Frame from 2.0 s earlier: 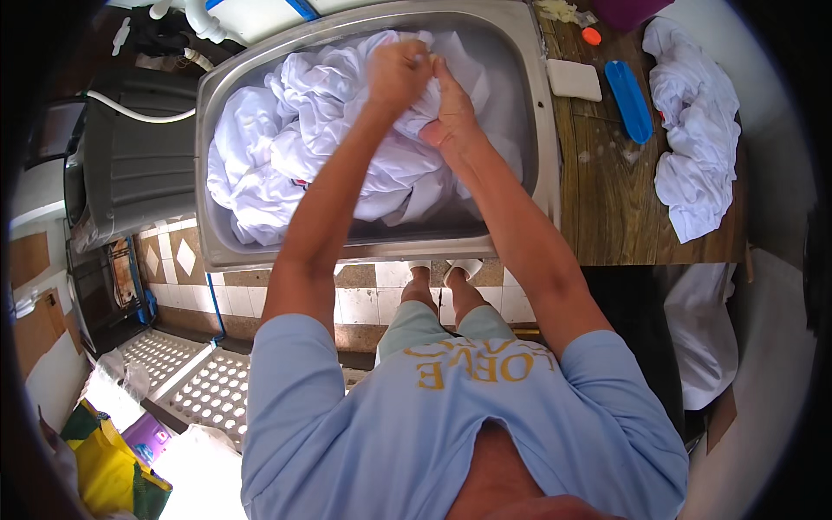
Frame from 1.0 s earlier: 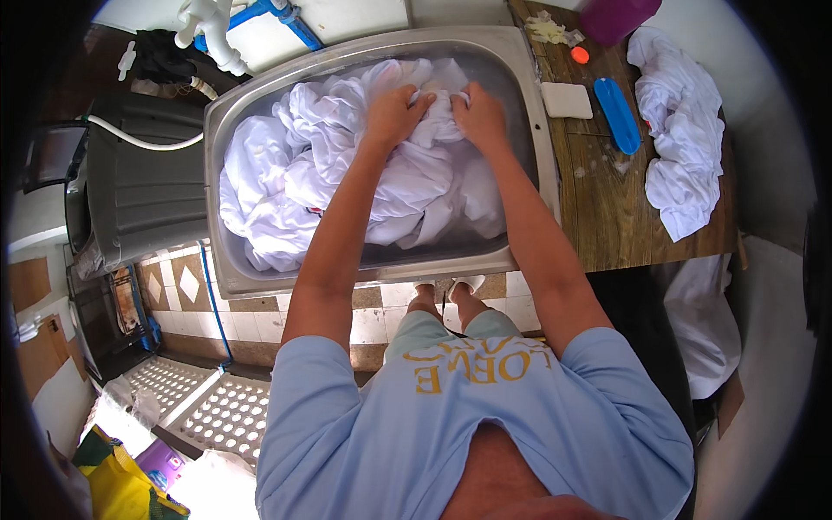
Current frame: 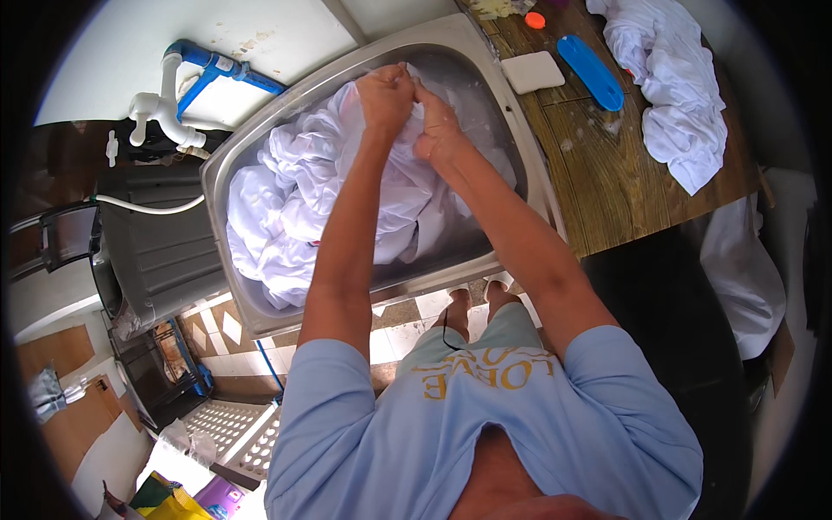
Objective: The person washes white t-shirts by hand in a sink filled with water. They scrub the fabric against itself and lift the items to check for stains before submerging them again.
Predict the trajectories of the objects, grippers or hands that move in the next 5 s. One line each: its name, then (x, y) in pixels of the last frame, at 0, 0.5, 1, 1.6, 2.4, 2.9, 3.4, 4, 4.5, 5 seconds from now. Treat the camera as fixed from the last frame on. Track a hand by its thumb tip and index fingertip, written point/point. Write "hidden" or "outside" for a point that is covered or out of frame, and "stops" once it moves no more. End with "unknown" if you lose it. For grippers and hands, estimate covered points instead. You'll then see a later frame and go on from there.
white t-shirt with red tag: (403, 175) (384, 140) (404, 177) (380, 151) (397, 163) (379, 164) (383, 147) (399, 147) (411, 156) (381, 152)
left hand: (411, 74)/(407, 86) (457, 85)/(453, 97) (425, 74)/(419, 87) (419, 64)/(420, 74) (361, 69)/(367, 104) (364, 60)/(384, 65) (354, 81)/(361, 74) (390, 73)/(391, 77) (413, 99)/(403, 100) (478, 108)/(474, 115)
right hand: (419, 74)/(400, 84) (446, 74)/(428, 79) (431, 76)/(413, 90) (445, 74)/(426, 87) (443, 58)/(429, 78) (378, 100)/(387, 90) (436, 56)/(425, 56) (442, 78)/(449, 76) (435, 96)/(441, 96) (451, 70)/(436, 92)

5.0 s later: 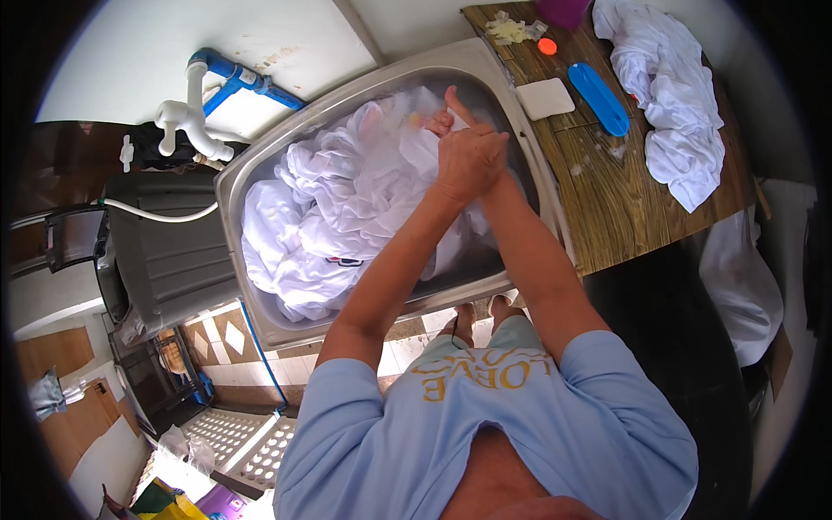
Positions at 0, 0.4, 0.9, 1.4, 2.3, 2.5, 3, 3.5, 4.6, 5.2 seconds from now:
white t-shirt with red tag: (397, 175) (393, 172) (417, 199) (398, 183) (424, 183) (436, 176) (419, 160) (427, 162) (402, 180) (419, 199)
left hand: (489, 134)/(486, 141) (448, 104)/(445, 105) (430, 93)/(429, 97) (448, 101)/(442, 113) (433, 116)/(445, 116) (427, 94)/(442, 86) (529, 112)/(534, 100) (428, 72)/(441, 76) (470, 107)/(465, 112) (435, 103)/(432, 101)
right hand: (463, 96)/(449, 118) (460, 97)/(434, 105) (445, 93)/(431, 109) (462, 91)/(441, 107) (461, 79)/(439, 98) (455, 82)/(421, 91) (482, 92)/(457, 91) (474, 65)/(433, 70) (460, 98)/(436, 99) (449, 88)/(428, 101)

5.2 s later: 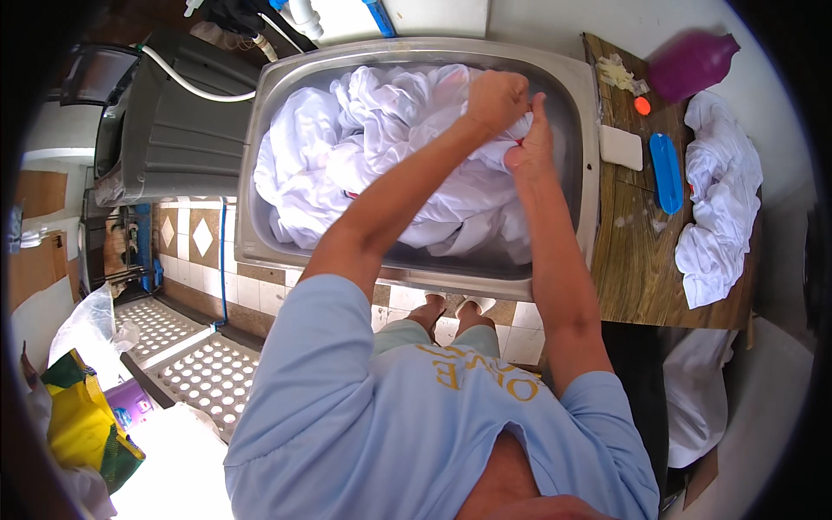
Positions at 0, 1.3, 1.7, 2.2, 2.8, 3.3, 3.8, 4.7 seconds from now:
white t-shirt with red tag: (462, 175) (465, 177) (465, 177) (450, 152) (454, 172) (465, 169) (460, 178) (466, 159)
left hand: (523, 97)/(520, 94) (512, 93)/(504, 98) (511, 87)/(500, 100) (534, 124)/(524, 130) (511, 94)/(511, 95) (514, 77)/(492, 101) (520, 99)/(513, 105) (515, 97)/(510, 105)
right hand: (543, 92)/(514, 93) (533, 97)/(509, 103) (525, 99)/(498, 103) (537, 106)/(516, 115) (536, 106)/(509, 109) (554, 103)/(528, 112) (534, 100)/(513, 103) (556, 91)/(533, 105)

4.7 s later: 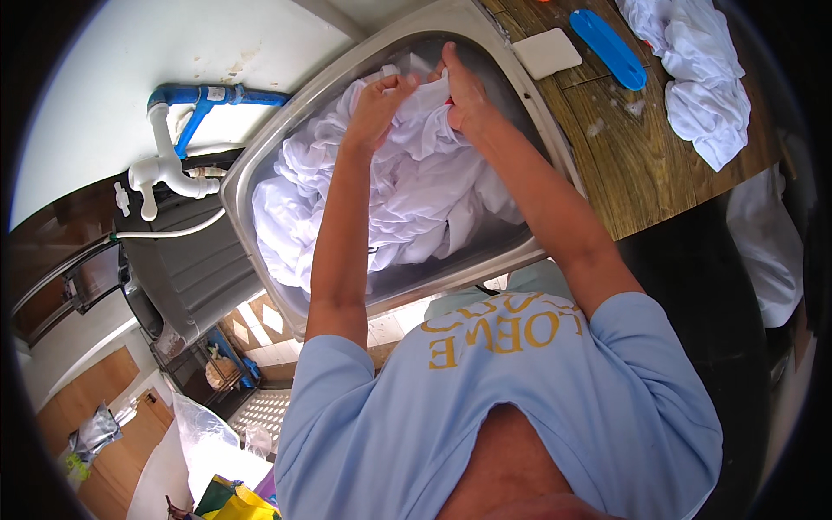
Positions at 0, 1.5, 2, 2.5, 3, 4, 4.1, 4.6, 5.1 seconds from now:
white t-shirt with red tag: (416, 162) (418, 144) (400, 153) (401, 157) (433, 178) (396, 158) (426, 177) (394, 153) (392, 157)
left hand: (416, 79)/(419, 87) (522, 66)/(511, 57) (352, 88)/(365, 87) (447, 71)/(449, 76) (420, 75)/(418, 73) (435, 83)/(432, 88) (396, 74)/(396, 79) (429, 69)/(426, 76) (426, 70)/(426, 79)
right hand: (449, 42)/(440, 70) (481, 50)/(461, 63) (409, 59)/(404, 63) (439, 58)/(429, 81) (424, 60)/(404, 72) (434, 62)/(424, 80) (420, 62)/(402, 85) (435, 56)/(420, 80) (438, 60)/(427, 86)

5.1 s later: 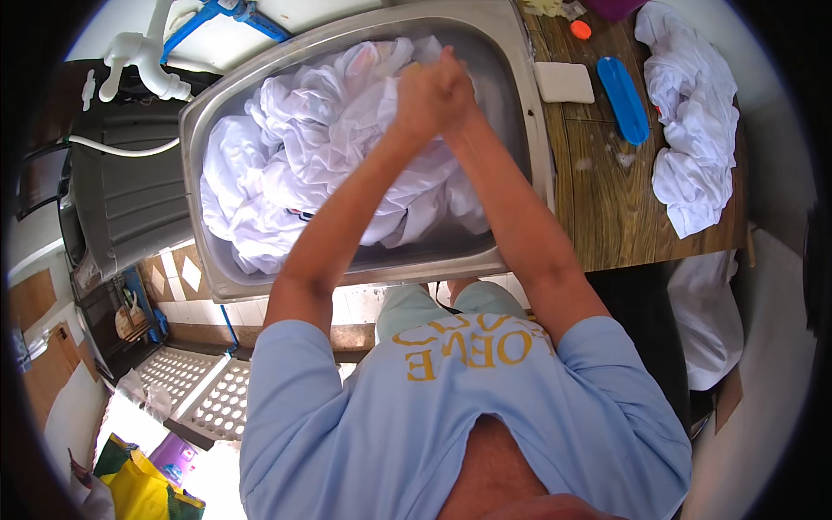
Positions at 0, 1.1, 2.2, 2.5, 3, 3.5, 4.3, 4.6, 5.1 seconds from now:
white t-shirt with red tag: (372, 130) (413, 142) (391, 119) (387, 117) (394, 123) (406, 153) (399, 157) (409, 143) (404, 130)
left hand: (441, 57)/(437, 65) (410, 78)/(405, 57) (468, 48)/(463, 53) (472, 66)/(467, 71) (482, 73)/(474, 73) (443, 44)/(434, 54) (447, 58)/(432, 67) (427, 68)/(410, 69) (430, 47)/(426, 56)
right hand: (457, 51)/(436, 72) (447, 75)/(462, 71) (477, 56)/(452, 52) (473, 53)/(449, 57) (482, 61)/(456, 68) (470, 52)/(451, 67) (468, 52)/(455, 75) (451, 73)/(465, 72) (470, 44)/(452, 49)

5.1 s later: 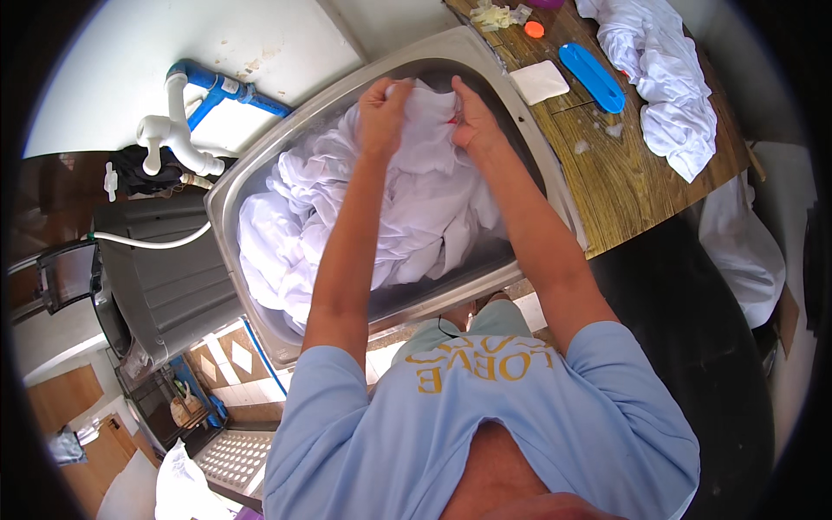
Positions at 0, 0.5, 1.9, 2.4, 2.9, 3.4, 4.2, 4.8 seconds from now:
white t-shirt with red tag: (419, 169) (432, 192) (430, 182) (437, 172) (411, 175) (438, 175) (450, 156) (438, 154)
left hand: (419, 88)/(418, 97) (453, 95)/(451, 93) (421, 121)/(405, 120) (434, 91)/(433, 102) (465, 103)/(461, 107) (421, 110)/(424, 112) (426, 88)/(429, 82) (529, 113)/(527, 99)
right hand: (451, 76)/(437, 85) (454, 84)/(435, 95) (445, 118)/(457, 111) (449, 81)/(443, 91) (449, 82)/(435, 95) (464, 57)/(461, 83) (475, 96)/(454, 103) (497, 128)/(477, 120)

